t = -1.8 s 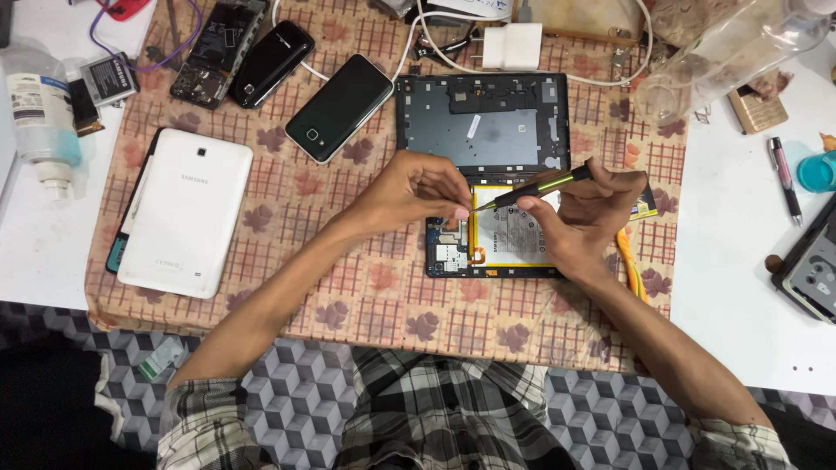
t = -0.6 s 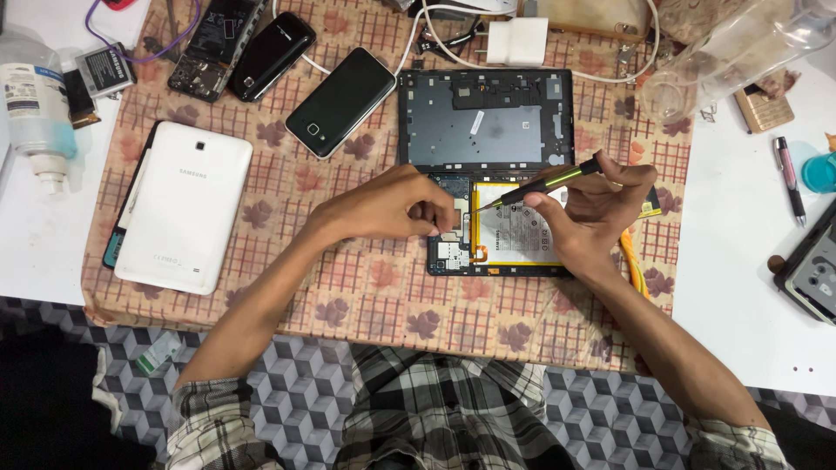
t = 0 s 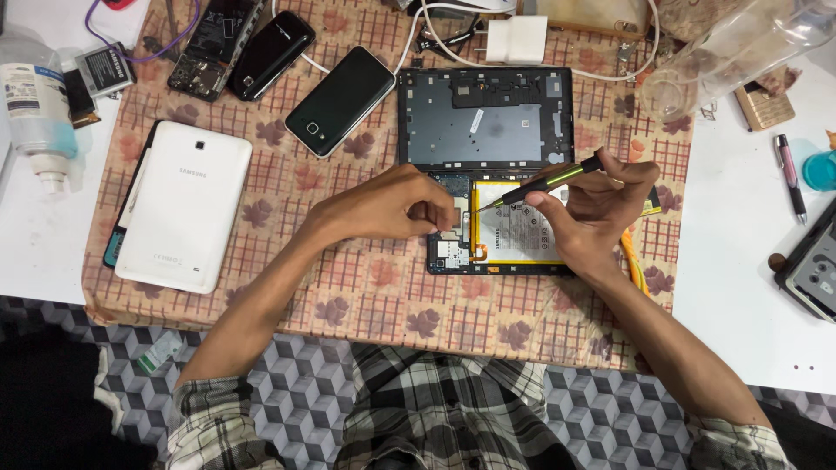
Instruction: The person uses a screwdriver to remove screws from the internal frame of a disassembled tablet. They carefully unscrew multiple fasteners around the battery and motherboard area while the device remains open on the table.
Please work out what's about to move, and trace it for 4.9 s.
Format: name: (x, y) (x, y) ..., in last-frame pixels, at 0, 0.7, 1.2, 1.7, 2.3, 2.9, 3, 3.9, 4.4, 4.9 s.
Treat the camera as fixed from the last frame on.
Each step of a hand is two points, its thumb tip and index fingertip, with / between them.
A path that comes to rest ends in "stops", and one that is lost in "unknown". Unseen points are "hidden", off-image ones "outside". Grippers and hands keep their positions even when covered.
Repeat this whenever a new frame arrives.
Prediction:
black and green precision screwdriver: (539, 185) (499, 205) (493, 205) (487, 211) (484, 218) (463, 233) (454, 234) (444, 231) stops
left hand: (431, 234)/(445, 229) (426, 205)/(441, 182) (427, 231)/(457, 176) (409, 257)/(462, 179) (414, 263)/(464, 177) (415, 272)/(462, 173) (416, 275)/(458, 166) (417, 271)/(453, 170) (417, 273)/(459, 176) (417, 274)/(457, 169)
right hand: (536, 192)/(601, 173) (496, 216)/(541, 192) (491, 217)/(534, 190) (487, 217)/(533, 195) (488, 221)/(495, 203) (455, 240)/(470, 225) (452, 245)/(459, 235) (427, 240)/(431, 223) (447, 253)/(458, 238) (439, 240)/(443, 228)

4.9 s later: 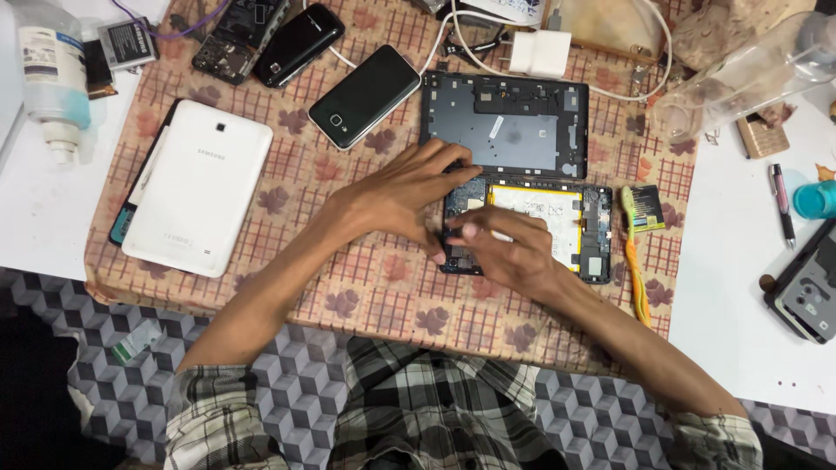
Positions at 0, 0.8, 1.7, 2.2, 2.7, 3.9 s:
right hand: (454, 239)/(467, 225) (439, 262)/(458, 212) (453, 243)/(462, 229) (455, 235)/(476, 219) (450, 236)/(477, 216) (452, 246)/(466, 225)

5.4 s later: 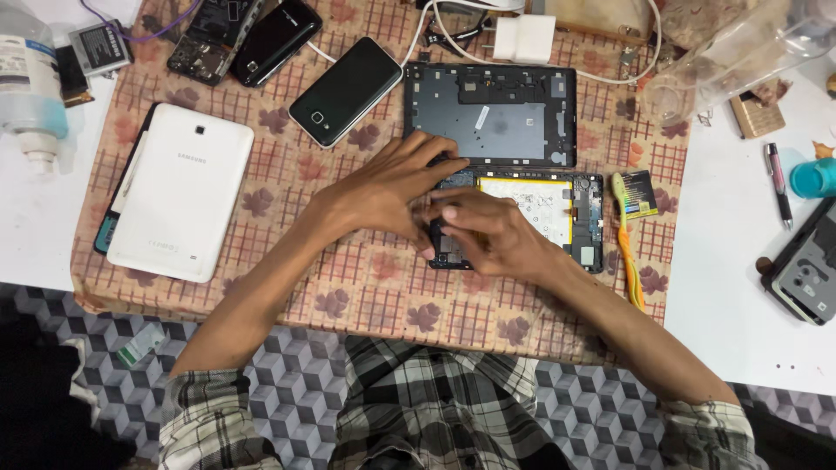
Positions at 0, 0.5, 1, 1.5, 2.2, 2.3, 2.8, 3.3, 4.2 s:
black and green precision screwdriver: (439, 217) (440, 220) (437, 225) (461, 202) (531, 144) (531, 142) (500, 125) (470, 120) (471, 119)
left hand: (419, 267)/(460, 176) (417, 267)/(462, 167) (417, 269)/(457, 164) (417, 264)/(461, 171) (432, 183)/(436, 130) (425, 161)/(424, 132) (410, 141)/(407, 133) stops
right hand: (440, 231)/(451, 211) (445, 236)/(454, 216) (450, 224)/(441, 211) (453, 219)/(471, 168) (510, 157)/(576, 116) (513, 153)/(578, 110) (491, 134)/(538, 88) (461, 128)/(500, 82) (461, 128)/(496, 87)

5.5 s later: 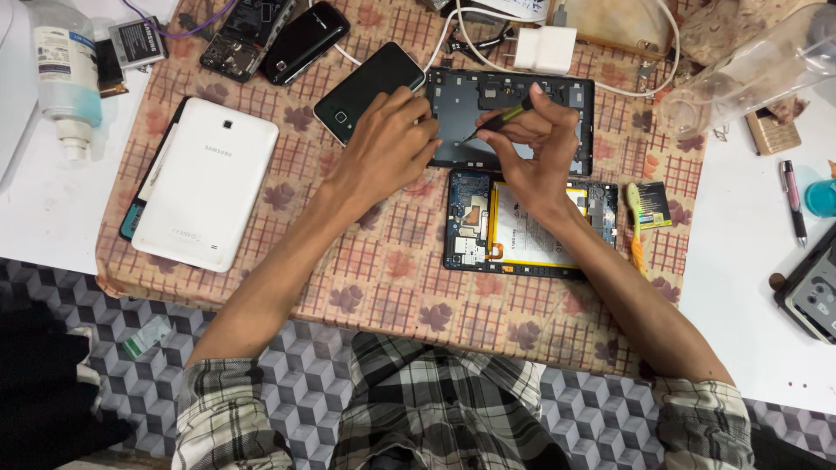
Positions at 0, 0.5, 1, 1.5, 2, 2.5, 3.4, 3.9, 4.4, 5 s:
black and green precision screwdriver: (499, 121) (504, 121) (520, 137) (542, 187) (538, 192) (554, 187) (558, 189) (557, 195) (556, 194) (548, 179)
left hand: (430, 142)/(426, 136) (430, 142)/(426, 133) (436, 143)/(434, 131) (462, 196)/(472, 175) (463, 222)/(478, 199) (479, 234)/(490, 211) (486, 227)/(485, 218) (489, 233)/(482, 222) (490, 229)/(483, 224) (475, 202)/(474, 195)
right hand: (487, 128)/(534, 85) (495, 127)/(545, 89) (510, 144)/(567, 108) (524, 198)/(589, 162) (520, 205)/(583, 166) (534, 196)/(605, 167) (540, 198)/(609, 167) (538, 203)/(610, 172) (538, 202)/(607, 173) (538, 187)/(598, 157)

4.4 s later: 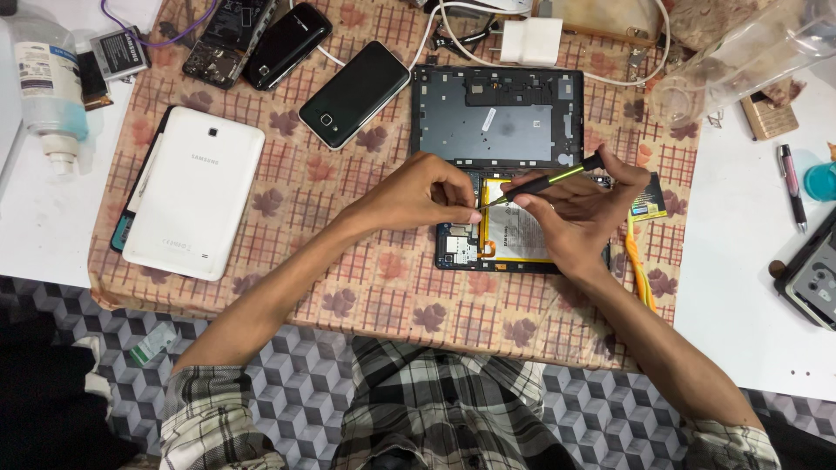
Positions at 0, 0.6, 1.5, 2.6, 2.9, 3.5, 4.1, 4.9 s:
black and green precision screwdriver: (541, 183) (533, 167) (526, 170) (519, 174) (510, 180) (529, 172) (494, 222) (482, 250)
left hand: (477, 222)/(470, 216) (461, 194)/(460, 188) (460, 196)/(458, 188) (457, 195)/(457, 187) (455, 195)/(456, 188) (459, 195)/(456, 188) (433, 267)/(478, 201) (430, 269)/(479, 203)
right hand: (524, 192)/(591, 160) (525, 176)/(583, 143) (515, 179)/(566, 144) (507, 185)/(558, 149) (496, 195)/(529, 153) (511, 183)/(568, 145) (487, 243)/(518, 197) (466, 266)/(492, 245)

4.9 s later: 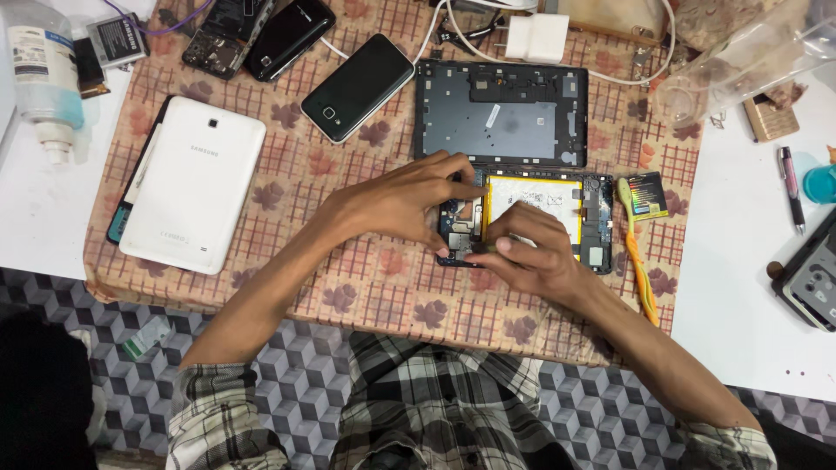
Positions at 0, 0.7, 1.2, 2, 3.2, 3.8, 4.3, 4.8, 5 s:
right hand: (471, 263)/(499, 242) (463, 279)/(480, 252) (475, 277)/(498, 250) (479, 270)/(503, 248) (476, 260)/(509, 228) (484, 264)/(497, 236) (463, 282)/(477, 248) (457, 276)/(472, 258) (474, 282)/(494, 267)

